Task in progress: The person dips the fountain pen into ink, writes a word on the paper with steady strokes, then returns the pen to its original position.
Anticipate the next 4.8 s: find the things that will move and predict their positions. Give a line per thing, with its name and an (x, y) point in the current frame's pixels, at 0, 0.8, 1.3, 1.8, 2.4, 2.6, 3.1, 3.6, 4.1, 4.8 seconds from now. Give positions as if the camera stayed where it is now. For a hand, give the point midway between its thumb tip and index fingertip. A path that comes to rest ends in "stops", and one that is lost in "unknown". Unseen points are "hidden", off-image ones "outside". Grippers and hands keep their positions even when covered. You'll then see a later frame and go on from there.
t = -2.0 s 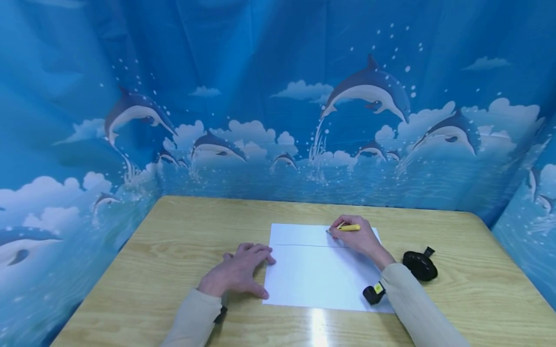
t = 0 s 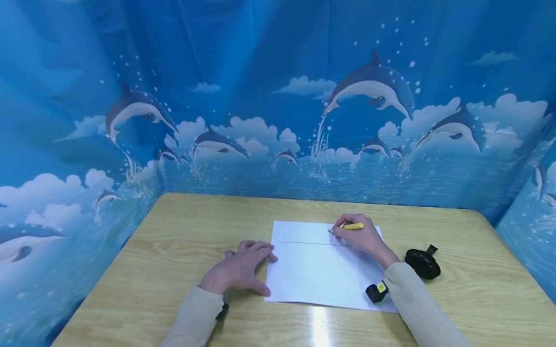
yellow fountain pen: (350, 227) (349, 227) (349, 228) (348, 230) (348, 233) (348, 234) (349, 238) (350, 241) (349, 244) (347, 248)
right hand: (333, 230) (333, 230) (333, 231) (333, 234) (333, 238) (333, 239) (333, 243) (332, 248) (332, 251) (330, 258)

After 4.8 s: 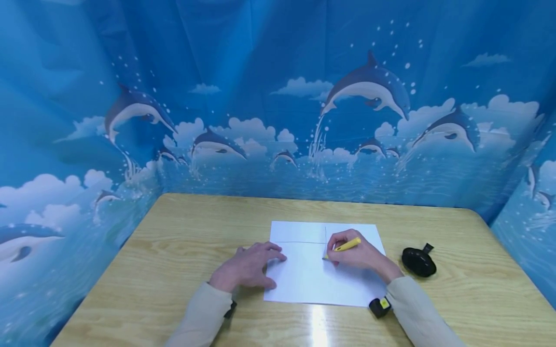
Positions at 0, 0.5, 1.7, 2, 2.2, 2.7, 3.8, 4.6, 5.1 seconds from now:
yellow fountain pen: (344, 247) (341, 251) (327, 265) (324, 266) (321, 268) (314, 273) (350, 243) stops
right hand: (327, 257) (324, 262) (311, 278) (307, 281) (304, 283) (298, 290) (332, 245) stops

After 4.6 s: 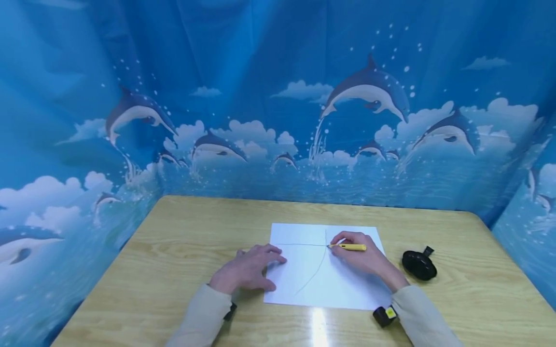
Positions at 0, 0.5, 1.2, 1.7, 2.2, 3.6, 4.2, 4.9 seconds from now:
right hand: (331, 247) (331, 247) (331, 247) (332, 248) (332, 249) (335, 255) (335, 256) (337, 260)

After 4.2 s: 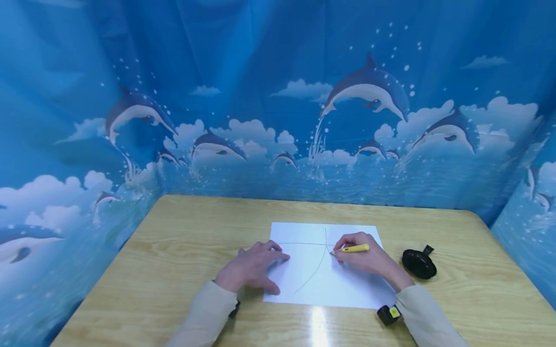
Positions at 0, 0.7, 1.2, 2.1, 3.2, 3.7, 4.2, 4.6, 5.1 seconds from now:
yellow fountain pen: (352, 249) (355, 252) (357, 255) (363, 262) (370, 272) (374, 277) stops
right hand: (335, 255) (337, 259) (340, 263) (343, 271) (351, 282) (355, 289) (359, 292) stops

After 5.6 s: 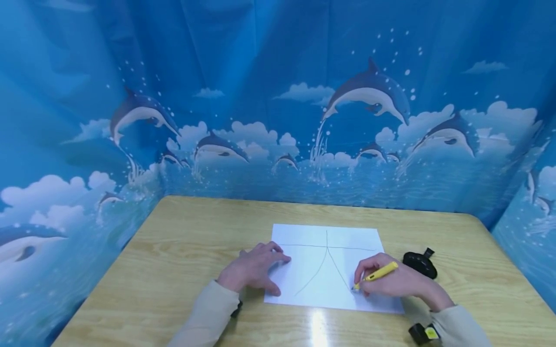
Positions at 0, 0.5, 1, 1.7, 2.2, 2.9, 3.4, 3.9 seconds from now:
yellow fountain pen: (378, 274) (385, 261) (376, 249) (377, 252) (422, 250) (445, 258) (443, 264) (440, 267)
right hand: (359, 287) (361, 261) (361, 243) (373, 248) (418, 247) (443, 257) (442, 261) (439, 264)

